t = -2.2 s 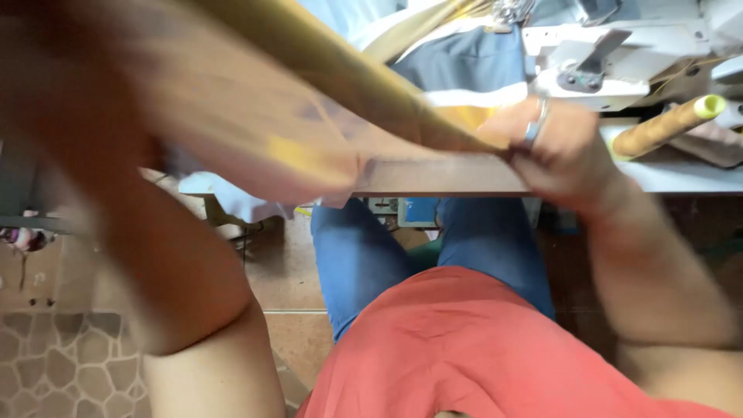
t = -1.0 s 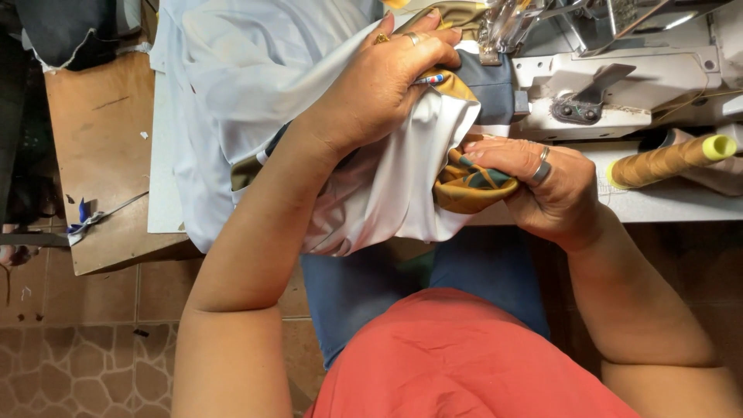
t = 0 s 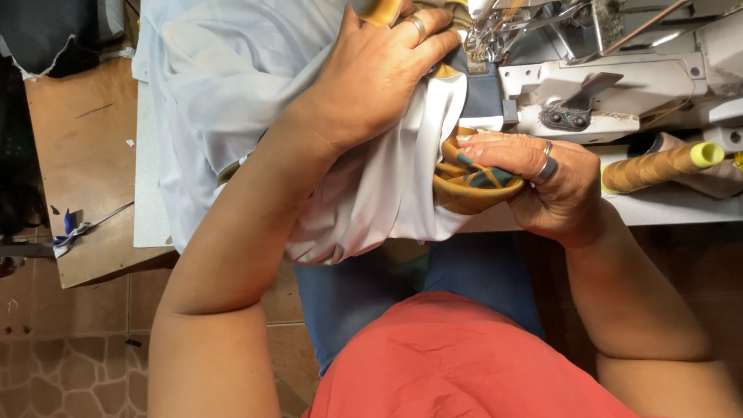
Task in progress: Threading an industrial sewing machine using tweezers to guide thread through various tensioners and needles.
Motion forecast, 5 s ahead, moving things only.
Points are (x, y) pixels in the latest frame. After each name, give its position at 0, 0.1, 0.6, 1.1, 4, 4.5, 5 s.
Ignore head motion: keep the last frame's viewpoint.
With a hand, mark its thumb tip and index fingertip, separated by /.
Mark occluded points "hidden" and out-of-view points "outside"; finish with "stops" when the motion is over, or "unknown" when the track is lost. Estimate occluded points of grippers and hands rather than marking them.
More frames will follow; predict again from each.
white, grey and mustard garment: (366, 151) (366, 150) (366, 143) (366, 135) hidden hidden (301, 149)
left hand: (435, 62)/(457, 33) (432, 60)/(459, 28) (430, 51)/(460, 19) (416, 32)/outside unknown
right hand: (462, 223)/(477, 156) (465, 221)/(478, 155) (480, 194)/(482, 148) (490, 155)/(476, 142) unknown

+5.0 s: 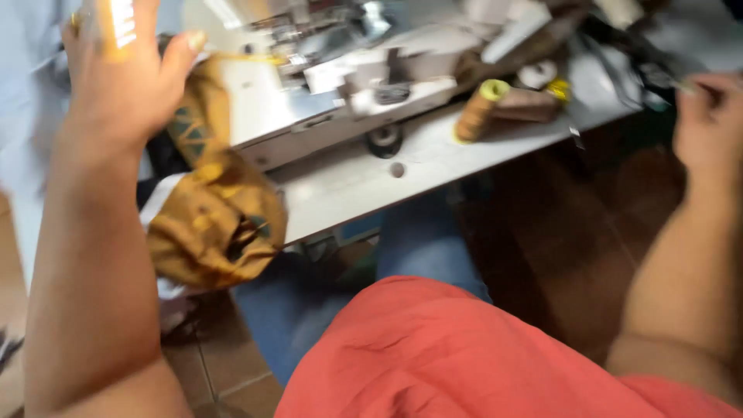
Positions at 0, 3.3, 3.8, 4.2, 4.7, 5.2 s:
white, grey and mustard garment: (186, 186) (123, 167) stops
sewing machine front cover: (397, 84) (397, 84) (368, 89) (360, 85) (359, 84) (397, 116)
left hand: (198, 43)/outside (244, 47)/(248, 43) (224, 71)/(230, 57) (215, 63)/(224, 52) (213, 62)/(218, 49) (213, 68)/(218, 54)

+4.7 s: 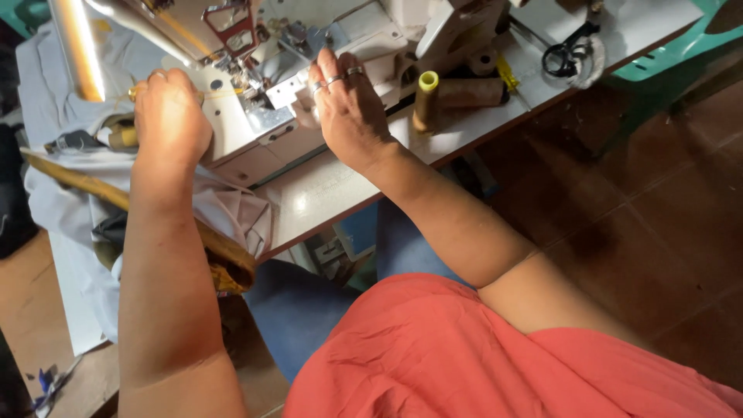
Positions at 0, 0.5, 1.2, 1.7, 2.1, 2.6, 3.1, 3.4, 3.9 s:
mustard thread cone: (426, 102) (426, 102) (426, 102) (468, 151) (490, 96) (509, 94) (700, 18) outside outside
beige thread cone: (472, 93) (472, 93) (472, 93) (472, 93) (472, 93) (487, 72) (666, 42) (663, 12) outside
sewing machine front cover: (304, 99) (336, 119) (363, 160) (365, 154) stops
left hand: (179, 105)/(182, 94) (180, 110)/(185, 98) (200, 99)/(187, 100) (194, 99)/(185, 98) (181, 108)/(187, 98) (187, 102)/(189, 98) (190, 107)/(185, 113) (183, 111)/(183, 113) (184, 112)/(182, 120)
right hand: (322, 90)/(313, 64) (346, 116)/(340, 121) (373, 201)/(369, 170) (486, 167)/(490, 141) (504, 115)/(510, 88) (542, 93)/(528, 66) (679, 57)/(717, 33) (673, 20)/(699, 10) outside

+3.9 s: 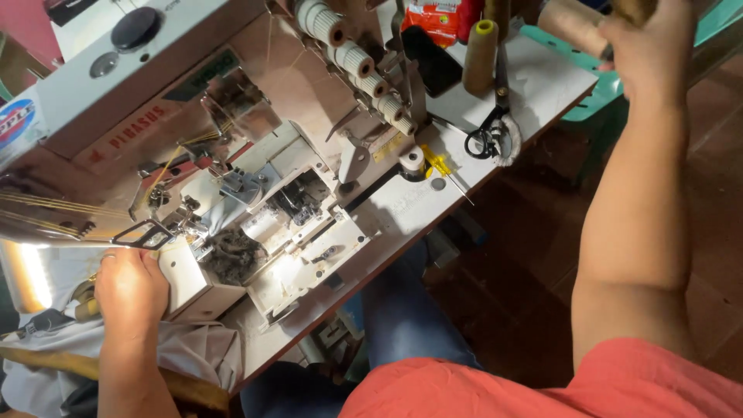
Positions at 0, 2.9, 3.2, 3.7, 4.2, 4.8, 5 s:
long yellow thread strand: hidden (627, 216) (620, 282) (556, 306) (493, 284) (399, 178) (393, 100)
left hand: (143, 257)/(143, 262) (152, 242)/(135, 241) (314, 272)/(305, 256) (474, 289)/(483, 289) (436, 268)/(452, 266) (385, 188)/(388, 191) (381, 107)/(386, 145)
right hand: (596, 27)/outside outside/(733, 213) (663, 277)/(635, 272) (657, 323)/(625, 327) (606, 228)/(600, 196) (416, 188)/(407, 157) (414, 90)/(414, 98)

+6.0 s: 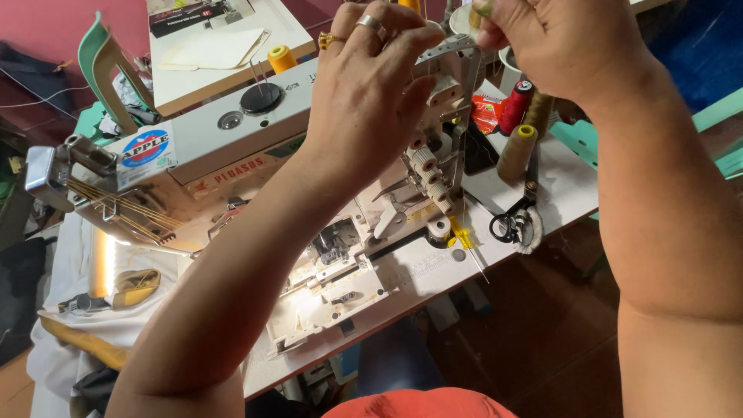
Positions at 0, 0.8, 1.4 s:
left hand: (432, 75)/(436, 33) (428, 81)/(423, 42) (429, 78)/(421, 36)

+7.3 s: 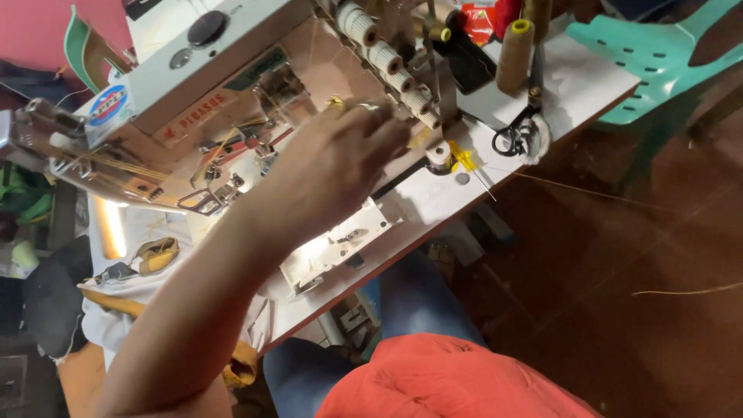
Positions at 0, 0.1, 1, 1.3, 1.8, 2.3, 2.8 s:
black-handled scissors: (526, 118) (526, 118) (534, 112) (562, 112) (620, 216) (634, 190) (595, 98)
long yellow thread strand: hidden hidden (465, 215) (458, 205) (447, 119) (446, 112) (456, 126)
left hand: (407, 153)/(406, 146) (402, 155)/(396, 153) (427, 157)/(416, 170) (436, 162)/(427, 166) (439, 130)/(443, 122) (447, 151)/(453, 159) (506, 234)/(516, 233)

